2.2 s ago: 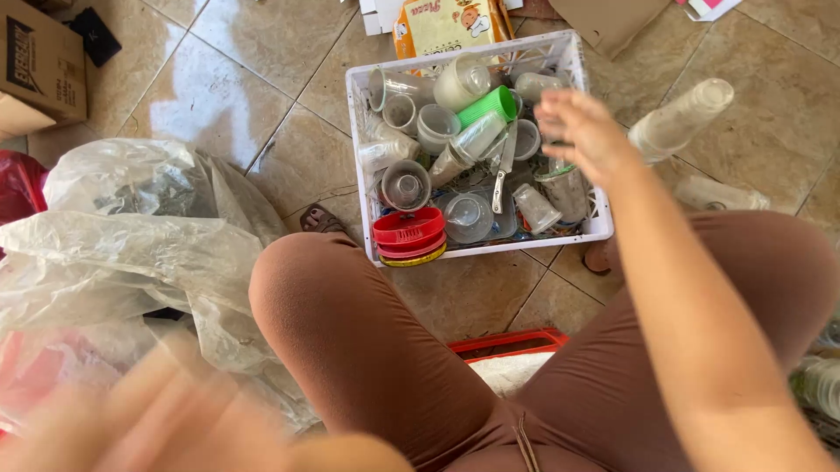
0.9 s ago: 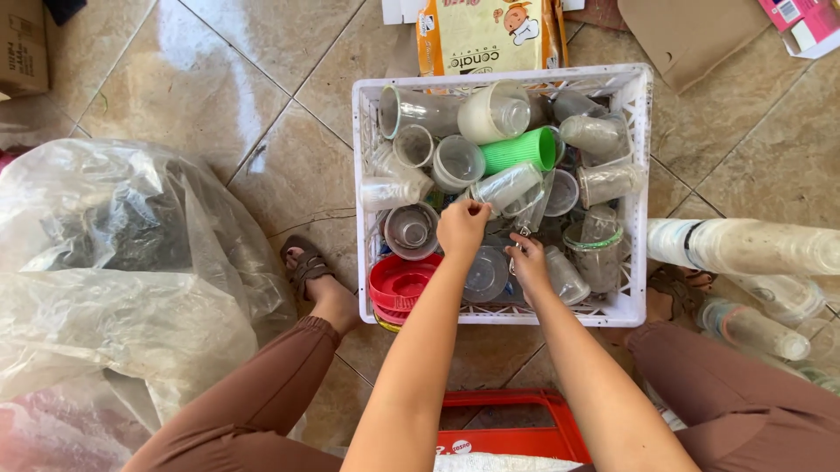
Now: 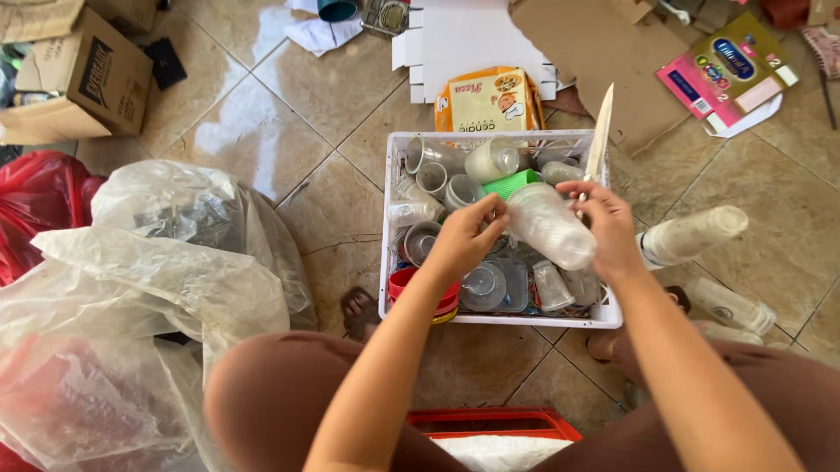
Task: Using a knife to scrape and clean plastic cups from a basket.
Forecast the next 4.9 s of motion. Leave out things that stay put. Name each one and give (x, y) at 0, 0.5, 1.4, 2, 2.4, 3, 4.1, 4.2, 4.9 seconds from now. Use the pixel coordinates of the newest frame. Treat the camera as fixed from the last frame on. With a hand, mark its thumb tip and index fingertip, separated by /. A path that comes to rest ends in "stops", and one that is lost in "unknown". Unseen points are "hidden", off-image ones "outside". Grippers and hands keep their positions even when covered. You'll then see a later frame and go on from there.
kitchen knife: (595, 151) (626, 198) (638, 188) (687, 163) (706, 167) (687, 180) (682, 188) (673, 186) (661, 178)
clear plastic cup with thick rim: (545, 223) (581, 213) (610, 259) (631, 279) (624, 283) (602, 288) (614, 297) (612, 298) (606, 300)
clear plastic cup: (555, 231) (591, 223) (587, 261) (608, 280) (605, 283) (584, 291) (596, 301) (593, 303) (584, 304)
left hand: (506, 223)/(503, 225) (521, 212)/(523, 216) (604, 295)/(584, 218) (606, 308)/(608, 235) (598, 295)/(608, 243) (586, 303)/(603, 236) (601, 305)/(608, 246) (595, 309)/(606, 247) (581, 328)/(593, 243)
right hand: (580, 202)/(567, 191) (625, 204)/(592, 216) (598, 221)/(590, 213) (593, 243)/(608, 228) (598, 249)/(615, 232) (596, 236)/(609, 234) (595, 235)/(605, 247) (595, 238)/(605, 248) (580, 253)/(605, 251)

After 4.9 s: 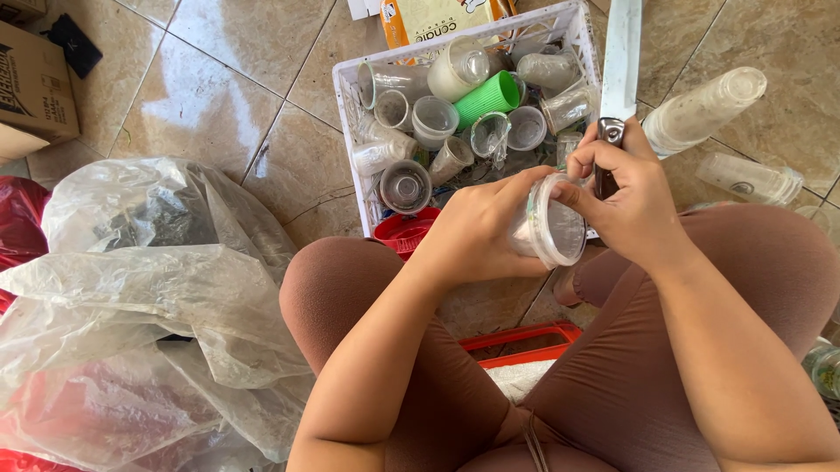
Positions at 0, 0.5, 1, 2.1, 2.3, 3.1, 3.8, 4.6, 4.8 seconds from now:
kitchen knife: (617, 85) (614, 88) (611, 86) (645, 81) (632, 86) (593, 94) (618, 75) (667, 65) (647, 74)
clear plastic cup with thick rim: (549, 220) (551, 221) (554, 212) (561, 204) (557, 206) (548, 213) (568, 185) (583, 167) (572, 175)
clear plastic cup: (524, 227) (523, 225) (526, 217) (533, 207) (530, 210) (524, 217) (550, 193) (473, 151) (510, 133)
left hand: (552, 263)/(555, 171) (561, 271)/(563, 176) (564, 259)/(561, 168) (578, 244)/(563, 158) (570, 248)/(561, 165) (562, 258)/(559, 172) (573, 219)/(562, 148) (521, 190)/(472, 124) (557, 220)/(524, 125)
right hand: (547, 185)/(574, 180) (545, 190)/(570, 184) (549, 181)/(575, 179) (549, 163)/(590, 165) (550, 167)/(587, 171) (539, 173)/(574, 179) (563, 147)/(577, 154) (602, 143)/(627, 156) (589, 151)/(611, 166)

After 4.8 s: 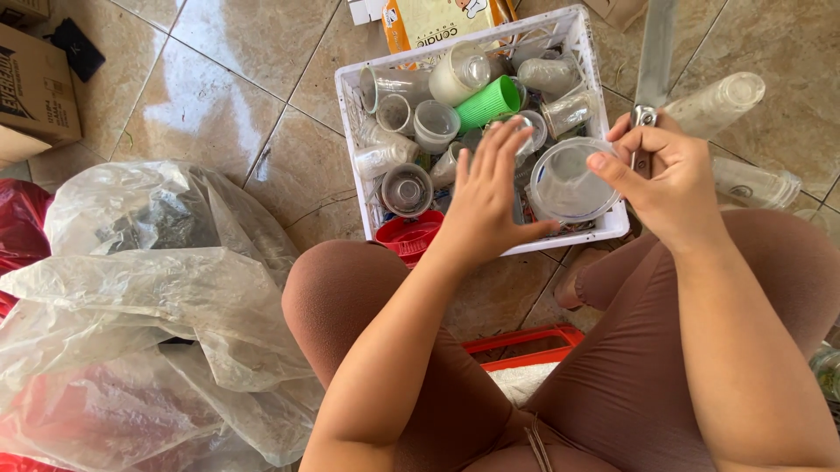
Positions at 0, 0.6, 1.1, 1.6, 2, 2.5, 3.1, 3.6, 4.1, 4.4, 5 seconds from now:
kitchen knife: (651, 81) (643, 101) (572, 161) (560, 186) (541, 199) (536, 189) (540, 177) (541, 192) (546, 198) (542, 196) (534, 179)
clear plastic cup with thick rim: (575, 180) (539, 190) (482, 188) (445, 161) (445, 166) (467, 179) (476, 178) (483, 184) (499, 193) (495, 193) (456, 168)
clear plastic cup: (514, 138) (518, 175) (521, 208) stops
left hand: (560, 224)/(528, 130) (557, 214)/(533, 146) (504, 218)/(474, 160) (470, 176)/(426, 131) (452, 181)/(448, 135) (477, 187)/(485, 143) (495, 196)/(480, 139) (497, 204)/(491, 149) (512, 204)/(504, 156) (510, 204)/(497, 161) (476, 183)/(450, 134)
right hand: (592, 156)/(614, 171) (630, 155)/(597, 166) (597, 214)/(607, 168) (596, 204)/(589, 203) (573, 208)/(575, 203) (564, 197)/(535, 168) (573, 188)/(555, 178) (570, 199)/(539, 174) (567, 203)/(536, 177) (565, 202)/(536, 176) (572, 193)/(546, 171)

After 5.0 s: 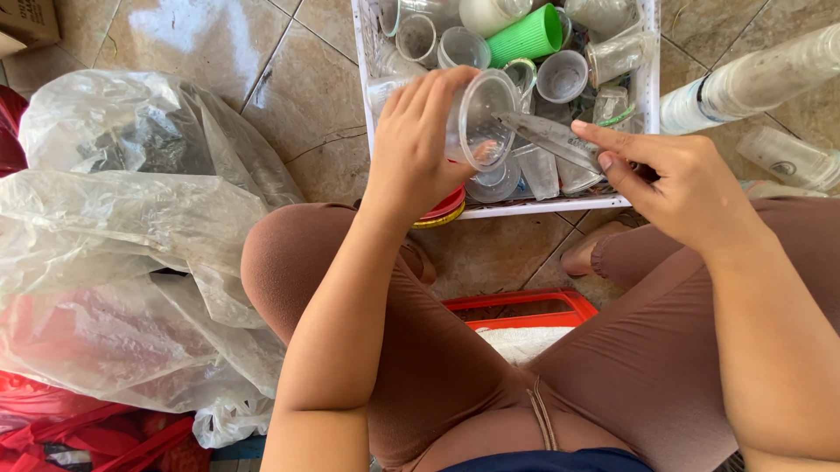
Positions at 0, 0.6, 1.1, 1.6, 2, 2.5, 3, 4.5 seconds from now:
clear plastic cup with thick rim: (478, 121) (496, 129) (501, 136) (473, 110) (476, 109) (492, 117) (509, 130) (498, 117)
left hand: (499, 141)/(475, 79) (511, 149)/(495, 89) (514, 155)/(504, 90) (473, 140)/(465, 68) (468, 132)/(469, 66) (484, 136)/(485, 73) (521, 145)/(508, 88) (502, 127)/(494, 74)
right hand: (607, 160)/(581, 133) (608, 159)/(582, 130) (600, 162)/(572, 135) (606, 161)/(578, 132) (606, 159)/(579, 134) (604, 164)/(579, 133) (586, 165)/(566, 132) (589, 171)/(568, 136)

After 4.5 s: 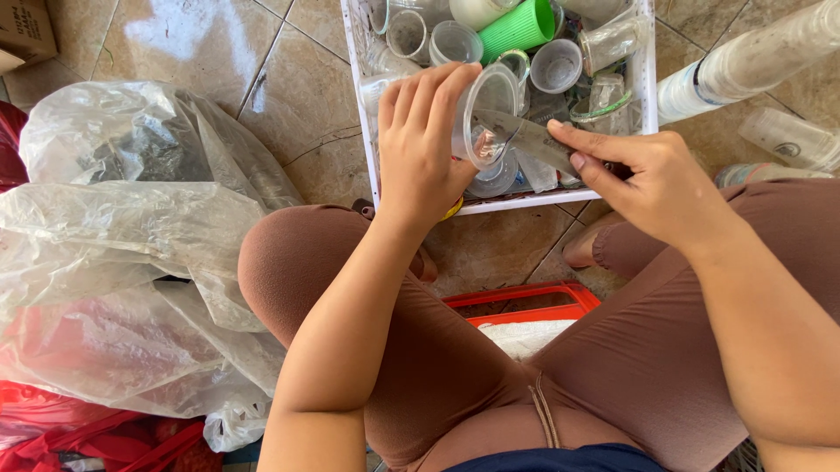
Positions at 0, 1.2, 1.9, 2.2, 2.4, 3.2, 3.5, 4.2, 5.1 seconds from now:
kitchen knife: (538, 142) (537, 148) (525, 146) (525, 148) (521, 144) (522, 151) (524, 150) (524, 149) (509, 149)
clear plastic cup with thick rim: (482, 115) (442, 94) (474, 108) (479, 114) (473, 109) (431, 85) (438, 87) (488, 118) (442, 91)
left hand: (487, 125)/(476, 73) (449, 101)/(424, 52) (479, 117)/(465, 64) (480, 120)/(474, 69) (478, 116)/(462, 64) (441, 87)/(408, 42) (448, 89)/(417, 43) (489, 121)/(481, 73) (448, 89)/(417, 43)
right hand: (579, 165)/(556, 130) (578, 166)/(552, 134) (555, 169)/(536, 135) (552, 169)/(532, 132) (553, 169)/(532, 133) (559, 177)/(537, 144) (558, 176)/(537, 144) (548, 169)/(530, 131) (545, 179)/(529, 139)

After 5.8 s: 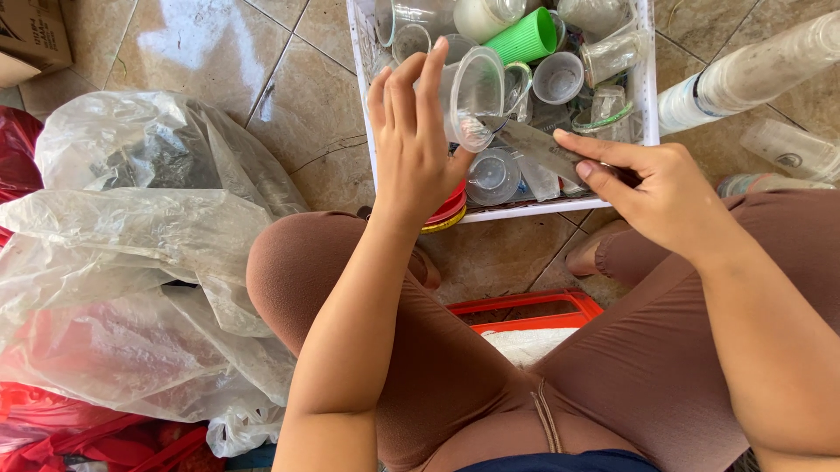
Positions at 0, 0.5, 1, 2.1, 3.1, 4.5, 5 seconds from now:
kitchen knife: (541, 147) (545, 150) (541, 148) (533, 144) (536, 149) (528, 150) (523, 144)
clear plastic cup with thick rim: (471, 98) (466, 120) (469, 122) (485, 128) (456, 107) (492, 126) (480, 119)
left hand: (480, 127)/(442, 50) (474, 123)/(449, 82) (471, 121)/(459, 79) (489, 127)/(477, 80) (466, 107)/(438, 63) (497, 127)/(486, 84) (481, 121)/(466, 74)
right hand: (586, 171)/(562, 139) (587, 169)/(560, 137) (580, 169)/(558, 139) (571, 169)/(551, 134) (582, 173)/(558, 139) (555, 167)/(538, 127) (557, 171)/(538, 131)

